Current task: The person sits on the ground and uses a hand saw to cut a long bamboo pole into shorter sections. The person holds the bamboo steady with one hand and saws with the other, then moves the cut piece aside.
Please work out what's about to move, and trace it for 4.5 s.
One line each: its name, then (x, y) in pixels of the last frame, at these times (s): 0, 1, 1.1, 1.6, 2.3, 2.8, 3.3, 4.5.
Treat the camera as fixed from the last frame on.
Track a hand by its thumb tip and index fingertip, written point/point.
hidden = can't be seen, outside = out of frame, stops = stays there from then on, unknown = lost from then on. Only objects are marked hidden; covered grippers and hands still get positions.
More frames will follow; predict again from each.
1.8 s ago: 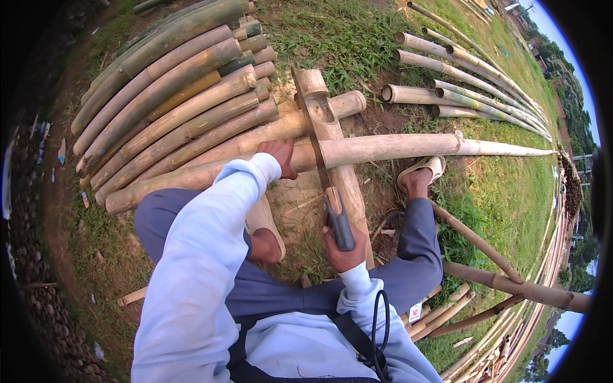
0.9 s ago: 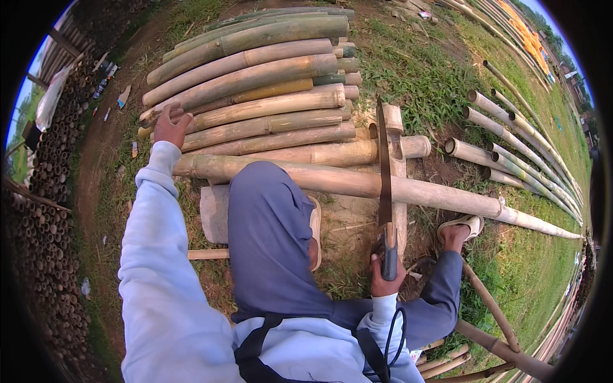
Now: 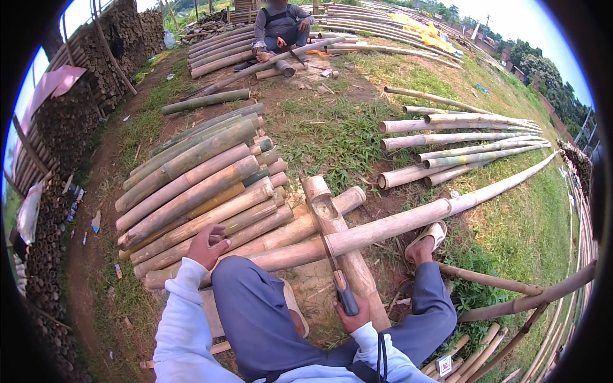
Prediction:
left hand: (228, 243)/(222, 229) (285, 274)/(279, 251) (285, 279)/(279, 255) (286, 286)/(281, 262) (287, 285)/(286, 259) (289, 271)/(293, 249) (292, 275)/(295, 248) (305, 268)/(298, 249)
right hand: (335, 304)/(340, 298) (327, 310)/(333, 302) (328, 316)/(334, 308) (329, 322)/(334, 315) (334, 318)/(340, 313) (342, 311)/(346, 308) (341, 309)/(346, 306) (350, 313)/(353, 307)

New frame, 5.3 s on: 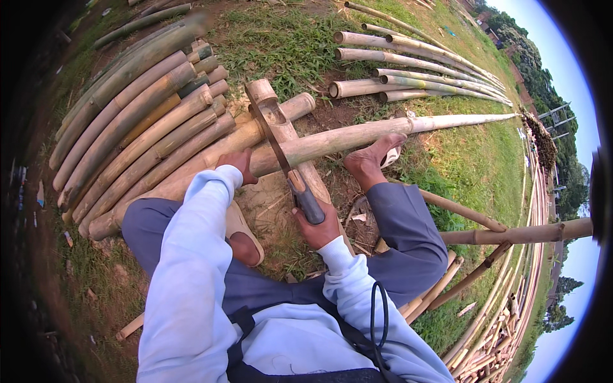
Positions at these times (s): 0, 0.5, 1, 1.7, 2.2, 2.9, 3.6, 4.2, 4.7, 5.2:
hand saw with dark grip: (283, 161) (294, 190) (289, 171) (292, 170) (315, 212) (292, 151) (305, 186) (315, 203) (317, 215) (310, 208)
left hand: (254, 181)/(245, 159) (252, 181)/(242, 160) (249, 181)/(242, 157) (246, 175)/(240, 148) (240, 177)/(234, 153) (238, 171)/(235, 147) stops
right hand: (294, 211)/(299, 205) (306, 245)/(311, 238) (306, 224)/(310, 221) (305, 223)/(308, 216) (340, 279)/(340, 265) (304, 207)/(308, 205) (333, 255)/(334, 247) (341, 269)/(343, 260) (342, 283)/(344, 274) (331, 271)/(332, 261)

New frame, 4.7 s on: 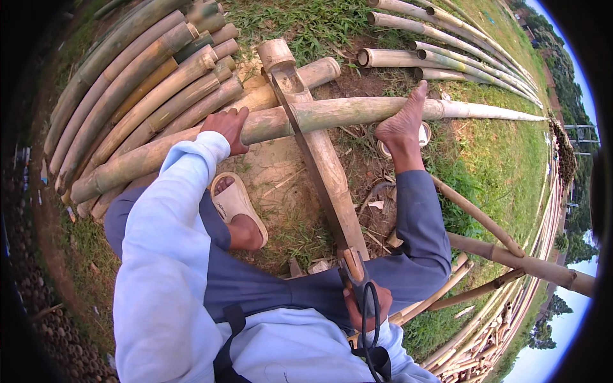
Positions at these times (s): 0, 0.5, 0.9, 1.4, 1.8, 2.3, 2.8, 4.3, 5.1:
hand saw with dark grip: (329, 211) (322, 202) (313, 178) (308, 164) (322, 190) (305, 160) (316, 173) (289, 130) (279, 113)
pale green-tan bamboo section: (262, 125) (260, 128) (261, 126) (255, 125) (258, 116) (256, 119) (255, 113) (254, 124) (254, 129)
left hand: (243, 147)/(240, 118) (242, 148)/(240, 118) (243, 147)/(239, 118) (239, 142)/(236, 112) (239, 138)/(237, 106) (238, 144)/(238, 114) (242, 131)/(243, 100) (237, 144)/(230, 115) (239, 152)/(230, 123)
right hand: (347, 293)/(350, 285) (337, 279)/(339, 268) (328, 260)/(331, 245) (321, 242)/(324, 230) (337, 275)/(342, 269) (316, 237)/(321, 232) (328, 252)/(333, 242) (304, 199)/(309, 194) (293, 170)/(299, 165)

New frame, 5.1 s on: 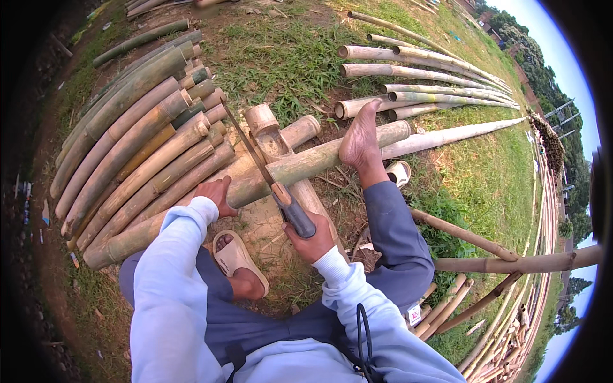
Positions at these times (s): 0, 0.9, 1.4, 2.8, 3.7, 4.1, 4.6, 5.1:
pale green-tan bamboo section: (247, 190) (245, 186) (244, 190) (235, 194) (242, 192) stops
right hand: (284, 226)/(289, 220) (283, 230)/(286, 219) (286, 229)/(289, 218) (298, 228)/(302, 226) (291, 231)/(293, 222) (289, 229)/(292, 220) (291, 230)/(294, 220) (286, 230)/(289, 221)

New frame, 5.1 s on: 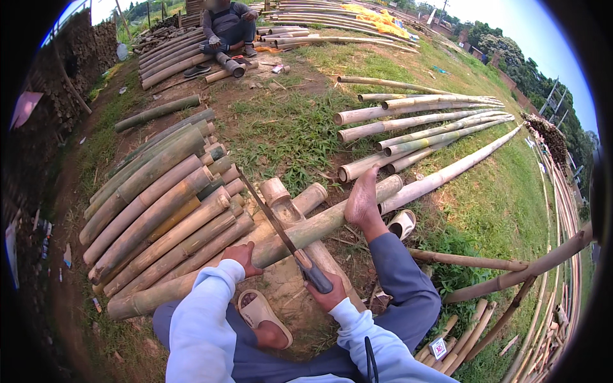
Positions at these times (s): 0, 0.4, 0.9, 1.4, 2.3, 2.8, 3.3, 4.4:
hand saw with dark grip: (286, 240) (288, 239) (291, 239) (290, 235) (284, 235) (320, 292) (319, 298) (323, 301)
left hand: (261, 272)/(248, 251) (263, 272)/(251, 250) (265, 271)/(254, 249) (264, 269)/(255, 246) (255, 266)/(245, 239) (252, 267)/(240, 246) stops
right hand: (305, 284)/(307, 276) (308, 285)/(310, 277) (313, 283)/(315, 277) (312, 280)/(317, 280) (295, 278)/(300, 274) (345, 352)/(345, 340) (341, 351)/(341, 341) (346, 355)/(347, 345)

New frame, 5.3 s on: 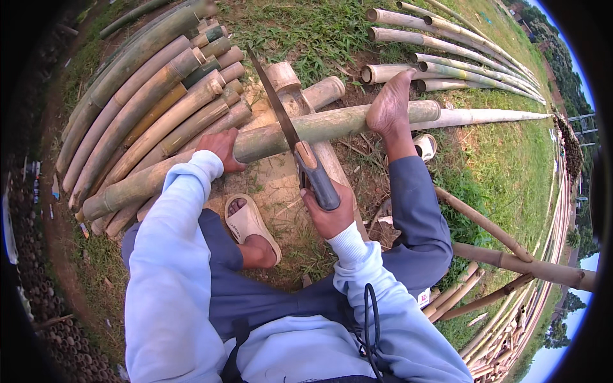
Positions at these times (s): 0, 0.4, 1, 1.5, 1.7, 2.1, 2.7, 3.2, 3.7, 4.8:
hand saw with dark grip: (290, 133) (313, 196) (302, 174) (325, 227) (293, 141) (326, 229) (291, 166) (292, 167) (295, 169) (351, 209)
pale green-tan bamboo section: (259, 144) (254, 145) (255, 146) (255, 146) (261, 141) (258, 143) (257, 152) (258, 156) (263, 161) (273, 179)
left hand: (242, 166)/(230, 141) (238, 167)/(227, 140) (240, 172)/(228, 144) (237, 167)/(225, 141) (241, 167)/(229, 140) (237, 168)/(226, 140) (240, 173)/(227, 147) (241, 179)/(229, 152) (250, 186)/(234, 160) (261, 205)/(248, 178)
right hand: (303, 198)/(308, 199) (333, 270)/(333, 262) (317, 244)/(319, 234) (344, 300)/(346, 287) (305, 205)/(311, 203) (345, 306)/(347, 295) (302, 224)/(307, 215) (304, 228)/(310, 219) (313, 223)/(318, 216) (366, 282)/(375, 266)

